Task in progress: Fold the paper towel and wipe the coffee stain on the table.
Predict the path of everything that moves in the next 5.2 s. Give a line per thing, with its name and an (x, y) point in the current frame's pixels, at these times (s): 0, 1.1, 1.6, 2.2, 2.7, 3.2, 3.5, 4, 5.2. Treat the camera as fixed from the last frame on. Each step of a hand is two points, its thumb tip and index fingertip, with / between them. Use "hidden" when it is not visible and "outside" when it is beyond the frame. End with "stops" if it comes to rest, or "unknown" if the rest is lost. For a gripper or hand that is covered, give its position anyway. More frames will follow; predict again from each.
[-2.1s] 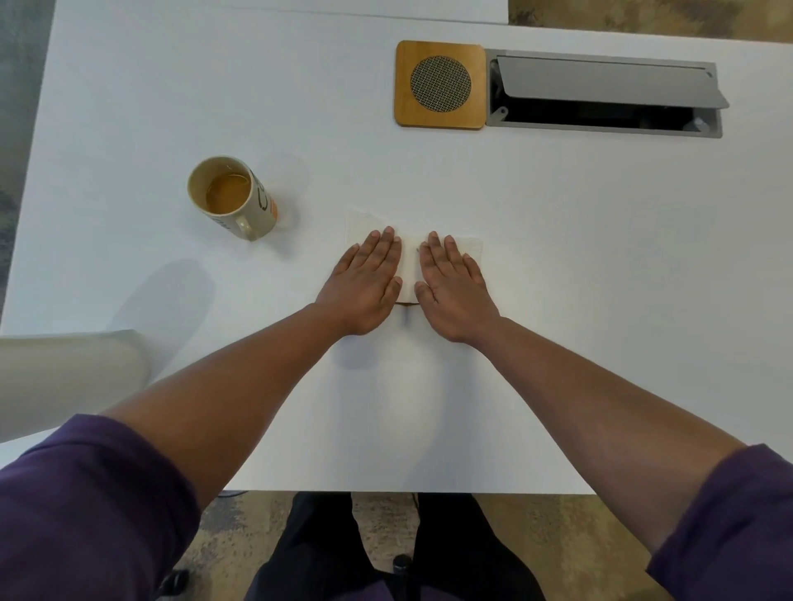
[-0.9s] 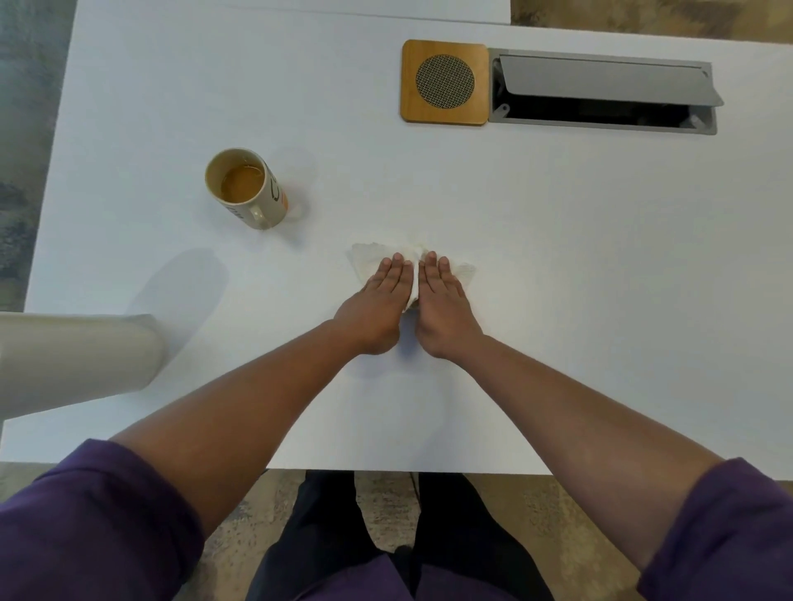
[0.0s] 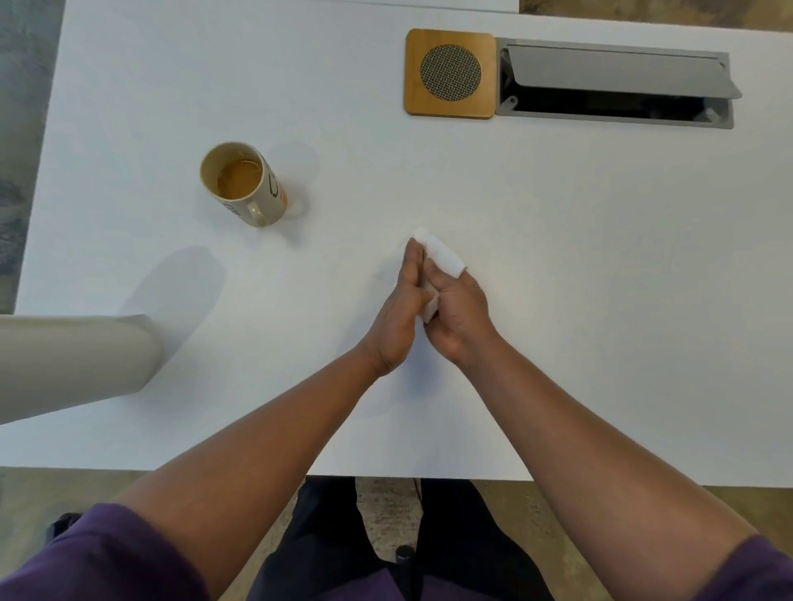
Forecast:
white paper towel sheet: (435, 261) (406, 262) (405, 264) (402, 267) (403, 263) (403, 266) (398, 228) (416, 210) (427, 237)
left hand: (423, 289)/(414, 246) (350, 295)/(354, 270) (348, 297)/(353, 273) (346, 300)/(352, 275) (323, 291)/(325, 263) (326, 292)/(326, 264) (325, 291)/(325, 265) (325, 290)/(326, 265) (310, 294)/(300, 251)
right hand: (426, 261)/(422, 247) (391, 314)/(400, 266) (405, 303)/(413, 272) (415, 313)/(404, 287) (421, 281)/(420, 273) (410, 300)/(405, 294) (410, 263)/(401, 259) (442, 247)/(426, 227) (448, 255)/(447, 248)

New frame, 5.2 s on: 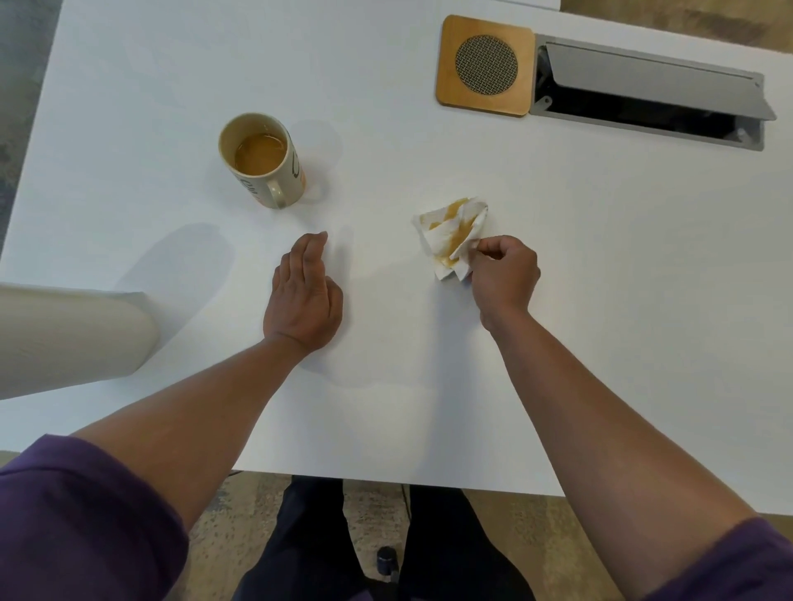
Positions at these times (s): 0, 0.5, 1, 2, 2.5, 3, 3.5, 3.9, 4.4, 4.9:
white paper towel sheet: (452, 234) (449, 209) (465, 208) (448, 279) (493, 208) (456, 266) (459, 270) (448, 260) (465, 229) (393, 288)
right hand: (473, 255)/(473, 248) (462, 233)/(469, 240) (477, 201)/(486, 198) (477, 280)/(471, 264) (537, 217)/(523, 206) (472, 261)/(468, 255) (472, 286)/(473, 284) (459, 292)/(465, 271) (497, 229)/(485, 211) (425, 282)/(404, 276)

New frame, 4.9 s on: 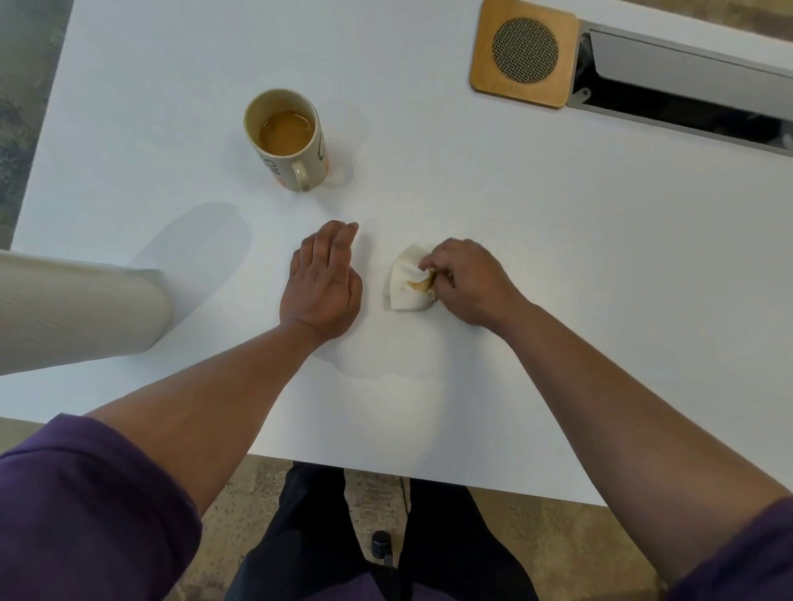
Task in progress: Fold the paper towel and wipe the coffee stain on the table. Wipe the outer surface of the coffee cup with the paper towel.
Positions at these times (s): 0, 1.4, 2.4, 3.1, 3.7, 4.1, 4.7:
white paper towel sheet: (413, 280) (397, 259) (387, 247) (381, 252) (399, 256) (402, 236) (393, 202)
left hand: (345, 273)/(349, 228) (343, 271)/(341, 223) (367, 261)/(369, 235) (381, 264)/(379, 245) (379, 264)/(389, 249) (337, 218)/(307, 203) (302, 162)/(318, 172)
right hand: (446, 276)/(424, 268) (423, 275)/(418, 242) (412, 270)/(412, 253) (403, 265)/(397, 260) (399, 260)/(401, 258) (402, 240)/(415, 233) (394, 207)/(402, 201)

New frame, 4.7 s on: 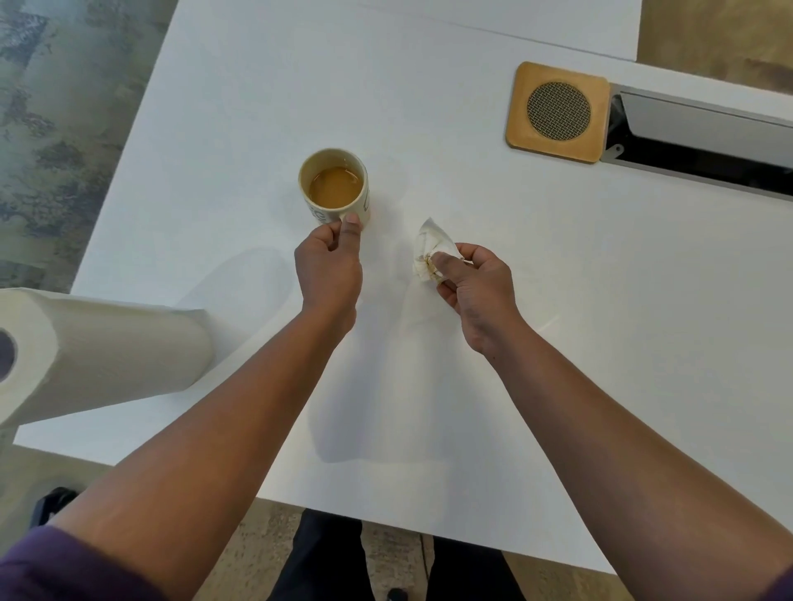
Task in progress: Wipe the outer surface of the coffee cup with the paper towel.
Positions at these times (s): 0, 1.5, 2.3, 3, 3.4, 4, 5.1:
white paper towel sheet: (435, 252) (321, 193) (370, 181) (357, 182) (340, 188) (351, 232) (361, 199)
coffee mug with black lettering: (336, 190) (235, 180) (244, 181) (240, 183) (240, 185) (233, 173) (224, 178)
left hand: (351, 214)/(365, 223) (247, 222)/(265, 223) (256, 223)/(274, 224) (249, 227)/(268, 227) (250, 228)/(269, 229) (246, 219)/(264, 220) (235, 221)/(253, 223)
right hand: (436, 256)/(443, 250) (347, 193)/(335, 193) (374, 190)/(363, 174) (369, 192)/(366, 189) (363, 183)/(343, 188) (363, 236)/(357, 239) (375, 206)/(359, 188)

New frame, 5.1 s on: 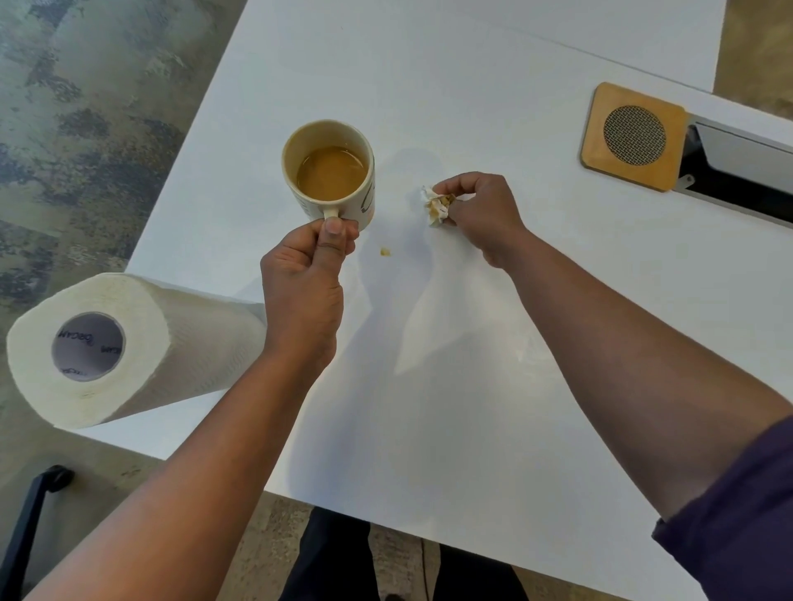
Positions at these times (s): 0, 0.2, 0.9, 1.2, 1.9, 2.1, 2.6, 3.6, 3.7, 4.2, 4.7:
white paper towel sheet: (436, 206) (435, 197) (376, 241) (403, 271) (431, 194) (432, 240) (410, 234) (414, 178) (415, 177) (422, 188) (405, 207)
coffee mug with black lettering: (330, 175) (324, 175) (313, 178) (324, 180) (370, 185) (367, 182) (357, 181) (369, 167) (368, 166) (371, 149) (369, 143)
left hand: (334, 221)/(354, 225) (328, 222)/(348, 226) (319, 226)/(339, 227) (329, 227)/(350, 230) (340, 220)/(376, 243) (337, 218)/(373, 242) (327, 216)/(361, 239) (326, 179)/(360, 217) (324, 178)/(359, 214) (330, 165)/(360, 201) (332, 165)/(364, 202)
right hand: (451, 214)/(436, 195) (437, 212)/(435, 189) (395, 237)/(368, 237) (425, 256)/(398, 267) (428, 218)/(430, 191) (441, 250)/(428, 236) (404, 255)/(408, 233) (405, 194)/(407, 189) (405, 194)/(405, 188) (415, 206)/(419, 192) (393, 228)/(402, 212)

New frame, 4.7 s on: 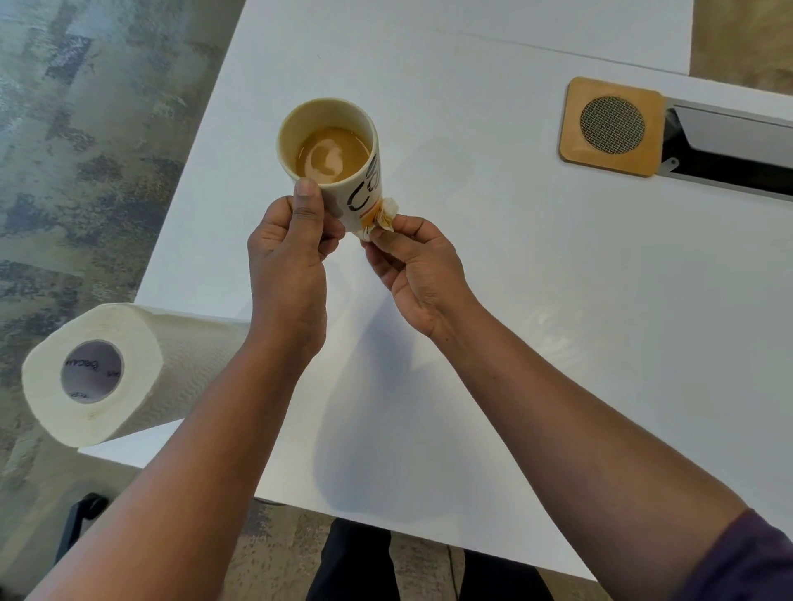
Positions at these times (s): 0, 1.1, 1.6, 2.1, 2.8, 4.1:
white paper towel sheet: (382, 218) hidden hidden (387, 185) (385, 223) (400, 174)
coffee mug with black lettering: (332, 164) (331, 170) (334, 178) (320, 169) (315, 147) (330, 152)
left hand: (301, 187)/(333, 217) (296, 193)/(326, 233) (298, 194)/(335, 233) (287, 191)/(323, 221) (283, 174)/(319, 215) (294, 170)/(330, 211)
right hand: (372, 238)/(380, 223) (350, 239)/(340, 229) (357, 208)/(342, 200) (391, 202)/(386, 181) (394, 239)/(391, 216) (393, 199)/(390, 186)

